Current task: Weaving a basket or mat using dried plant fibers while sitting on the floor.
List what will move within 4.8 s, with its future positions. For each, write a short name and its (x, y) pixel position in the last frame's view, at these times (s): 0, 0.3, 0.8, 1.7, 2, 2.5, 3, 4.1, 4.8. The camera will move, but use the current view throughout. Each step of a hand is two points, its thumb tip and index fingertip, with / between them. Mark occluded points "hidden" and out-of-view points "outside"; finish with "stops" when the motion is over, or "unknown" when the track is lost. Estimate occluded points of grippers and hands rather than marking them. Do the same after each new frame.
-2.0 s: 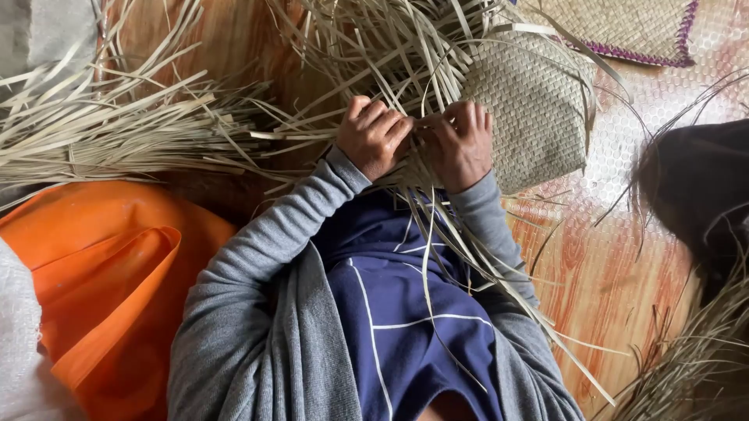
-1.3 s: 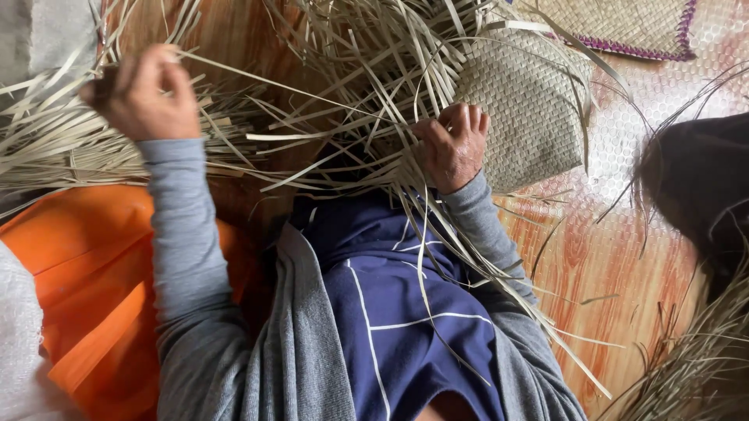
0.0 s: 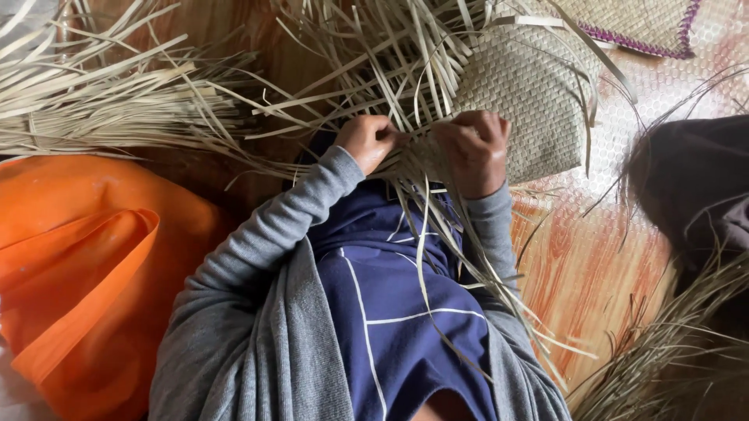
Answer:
partly woven straw basket: (501, 101) (497, 106) (496, 108) (507, 88) (502, 91) (469, 86) (476, 90) stops
left hand: (396, 137)/(394, 141) (406, 155)/(397, 157) (400, 155)/(395, 157) (384, 134)/(394, 133) (377, 126)/(376, 127) (367, 127)/(368, 119) (365, 119)/(369, 121) (371, 111)/(370, 113) (374, 115)/(382, 107)
right hand: (440, 127)/(438, 127) (457, 140)/(455, 128) (428, 154)/(423, 140) (437, 153)/(425, 142) (429, 138)/(429, 130) (384, 104)/(390, 101) (404, 142)/(406, 138) (415, 123)/(423, 134) (417, 118)/(427, 118)

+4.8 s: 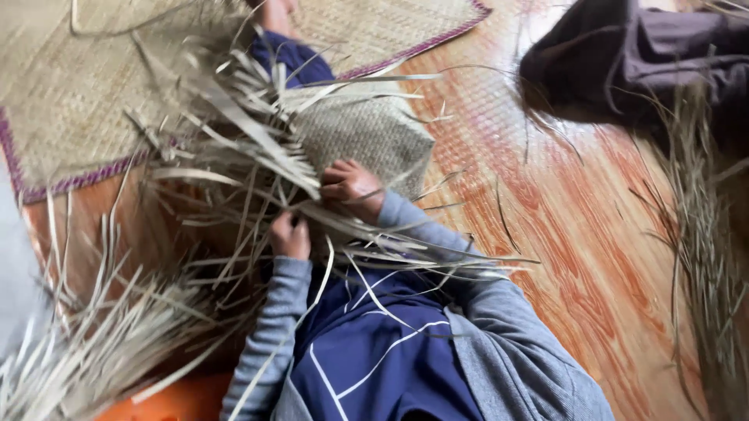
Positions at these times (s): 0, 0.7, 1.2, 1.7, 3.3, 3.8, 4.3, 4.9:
left hand: (301, 219)/(304, 209) (321, 202)/(327, 202) (327, 196)/(330, 185) (328, 197)/(329, 189) (317, 205)/(323, 183) (323, 193)/(328, 190) (330, 190)/(323, 196) (338, 191)/(341, 207)
right hand: (314, 206)/(326, 198) (302, 198)/(313, 185) (323, 182)/(328, 181) (341, 195)/(345, 195) (326, 183)/(332, 176) (343, 199)/(331, 191) (372, 216)/(372, 219) (329, 205)/(333, 191)

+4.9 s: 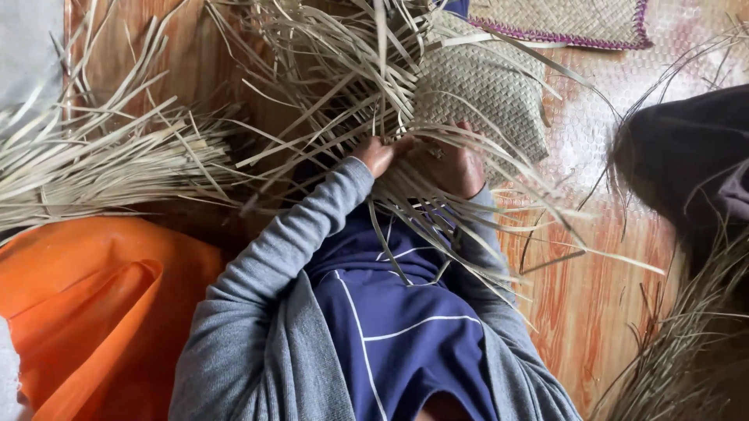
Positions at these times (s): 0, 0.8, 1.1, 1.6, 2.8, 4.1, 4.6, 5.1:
left hand: (416, 142)/(400, 157) (410, 132)/(407, 135) (407, 120)/(398, 137) (270, 50)/(299, 64) (382, 163)/(381, 162) (377, 163)/(378, 165) (381, 161)/(384, 160) (388, 162)/(388, 156)
right hand: (409, 151)/(420, 140) (601, 181)/(624, 135) (400, 170)/(410, 121) (392, 172)/(394, 141) (433, 147)/(426, 121) (388, 158)/(397, 156) (389, 177)/(387, 172) (383, 136)/(384, 133)

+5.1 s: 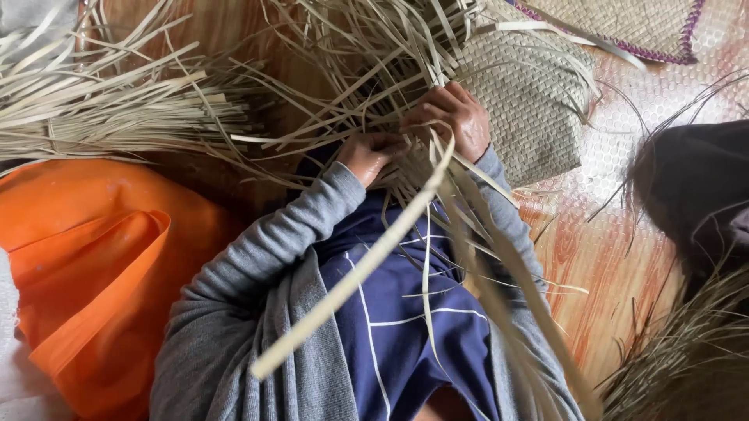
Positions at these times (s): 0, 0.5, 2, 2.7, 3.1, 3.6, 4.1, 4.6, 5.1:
left hand: (407, 150)/(406, 144) (406, 143)/(407, 139) (430, 138)/(422, 143) (423, 134)/(418, 143) (425, 136)/(416, 147) (432, 128)/(427, 118) (434, 128)/(434, 124) (443, 128)/(435, 125) (442, 115)/(433, 117)
right hand: (408, 123)/(408, 120) (412, 149)/(414, 143) (427, 119)/(430, 115) (437, 141)/(438, 136) (438, 107)/(438, 109) (439, 103)/(443, 98) (451, 137)/(455, 137) (440, 96)/(453, 91) (468, 146)/(457, 134)

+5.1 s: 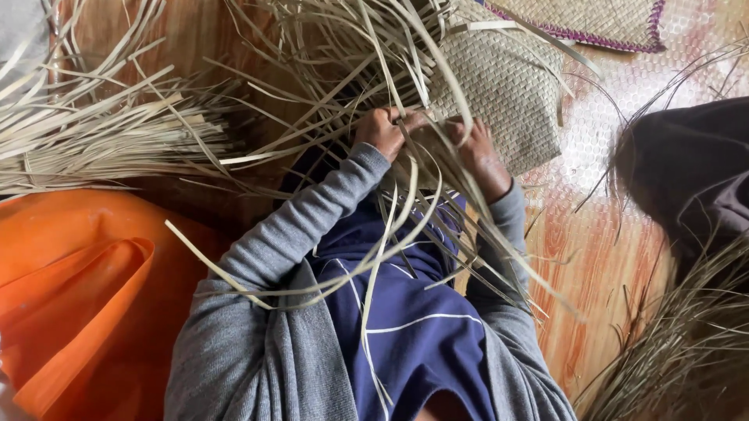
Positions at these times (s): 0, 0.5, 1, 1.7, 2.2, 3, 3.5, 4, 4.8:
partly woven straw basket: (477, 101) (473, 98) (472, 101) (474, 110) (479, 103) (462, 102) (481, 97) (480, 111) (517, 68)
left hand: (421, 119)/(414, 121) (417, 115)/(405, 119) (416, 116)/(411, 111) (419, 115)/(410, 117) (359, 10)/(354, 19) (373, 123)/(373, 132) (332, 172)/(341, 191) (333, 143)/(348, 189) (335, 50)/(332, 43)
right hand: (450, 147)/(437, 136) (525, 197)/(534, 176) (391, 183)/(393, 151) (359, 223)/(365, 182) (413, 180)/(402, 177) (419, 242)/(409, 219) (556, 194)/(551, 194) (530, 135)/(547, 126) (514, 145)/(528, 144)

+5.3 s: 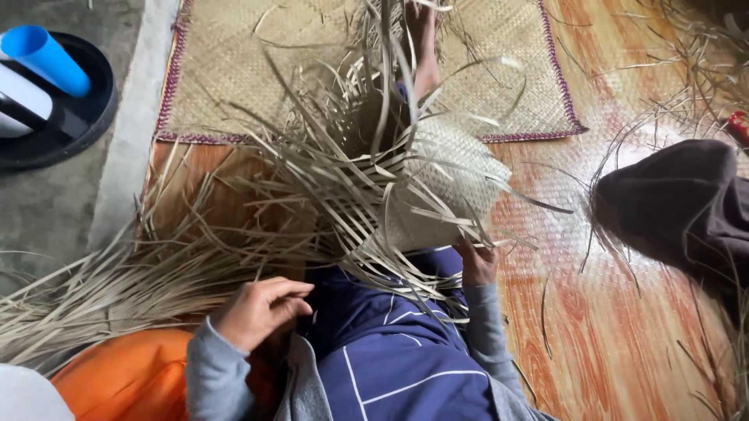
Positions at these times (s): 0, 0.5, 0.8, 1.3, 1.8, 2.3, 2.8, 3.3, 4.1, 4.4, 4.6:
partly woven straw basket: (431, 185) (434, 188) (435, 190) (407, 196) (411, 197) (420, 192) (409, 204) (413, 210) (407, 222) stops
left hand: (308, 300)/(308, 287) (428, 268)/(436, 247) (460, 221)/(477, 190) (343, 97)/(331, 117) (363, 101)/(370, 83) (425, 275)/(436, 244) (358, 160)/(338, 164) (397, 160)/(366, 176) (385, 176)/(382, 170) (372, 178)/(370, 177) (382, 175)/(376, 175)
right hand: (461, 241)/(466, 233) (454, 247)/(468, 235) (456, 248)/(467, 238) (460, 246)/(466, 238) (468, 256)/(477, 245) (467, 254)/(477, 247) (459, 269)/(469, 265) (467, 274)/(480, 262) (394, 162)/(395, 164) (393, 182)/(393, 183) (398, 198)/(396, 197)

